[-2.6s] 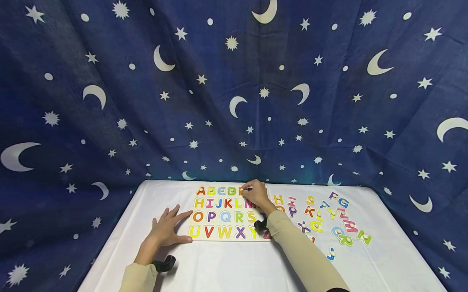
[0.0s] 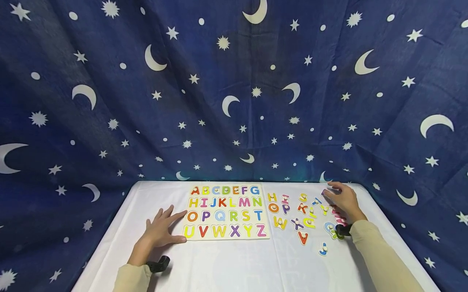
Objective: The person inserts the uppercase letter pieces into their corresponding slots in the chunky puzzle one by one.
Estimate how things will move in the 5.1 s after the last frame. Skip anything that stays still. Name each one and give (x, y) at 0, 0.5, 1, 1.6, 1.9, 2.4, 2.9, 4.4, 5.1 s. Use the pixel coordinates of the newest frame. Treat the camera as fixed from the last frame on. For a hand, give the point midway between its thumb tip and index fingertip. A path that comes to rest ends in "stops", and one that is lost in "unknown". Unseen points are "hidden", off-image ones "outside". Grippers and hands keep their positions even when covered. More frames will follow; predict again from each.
purple letter F piece: hidden (324, 193) (324, 192) (320, 190) (311, 187) (293, 183) (270, 185) (245, 190) (245, 190)
right hand: (330, 189) (330, 194) (330, 194) (326, 190) (316, 187) (297, 183) (272, 184) (245, 190) (250, 187)

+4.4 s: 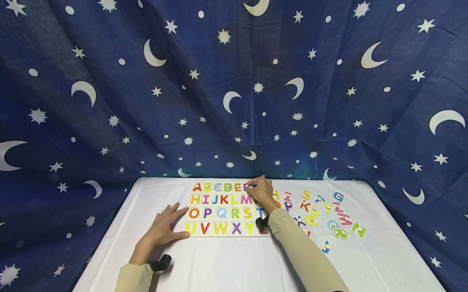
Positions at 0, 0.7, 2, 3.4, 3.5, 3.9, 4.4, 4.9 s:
blue letter G piece: (338, 197) (338, 197) (338, 197) (339, 196) (338, 197) (335, 194) (327, 188) (307, 183)
right hand: (247, 187) (252, 184) (331, 190) (343, 198) (343, 198) (341, 195) (331, 188) (309, 183)

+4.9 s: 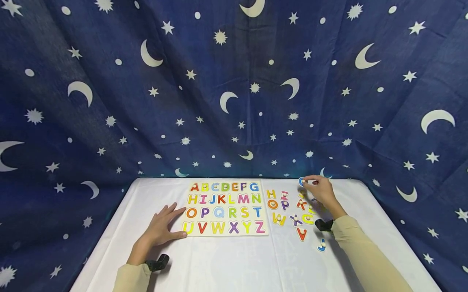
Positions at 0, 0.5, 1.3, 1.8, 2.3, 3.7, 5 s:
blue letter G piece: (303, 182) (276, 180) (253, 186) stops
right hand: (306, 181) (278, 181) (254, 187) (254, 187) (255, 187) (267, 184) (282, 191)

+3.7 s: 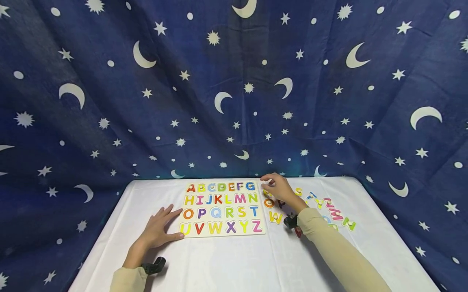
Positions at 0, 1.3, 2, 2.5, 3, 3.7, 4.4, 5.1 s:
yellow letter H piece: (267, 194) (267, 194) (267, 193) (266, 192) (259, 189) (212, 190) (189, 199) (188, 199)
right hand: (263, 184) (278, 190) (269, 193) (269, 193) (260, 190) (214, 191) (190, 200) (189, 201)

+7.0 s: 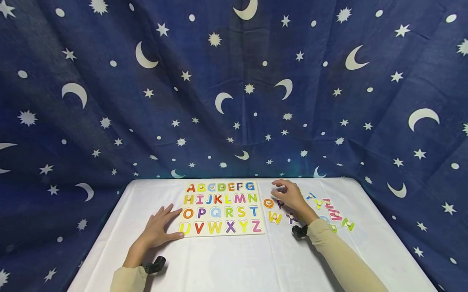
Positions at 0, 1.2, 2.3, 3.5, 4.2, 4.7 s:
pink letter I piece: hidden (280, 194) (242, 189) (200, 198) stops
right hand: (274, 189) (283, 195) (244, 188) (202, 199) stops

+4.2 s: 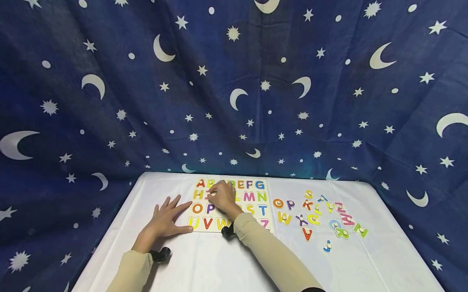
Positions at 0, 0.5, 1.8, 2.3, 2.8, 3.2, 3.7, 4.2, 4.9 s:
right hand: (209, 196) (208, 196) (259, 201) (285, 204) (301, 207) (314, 220) (331, 246) stops

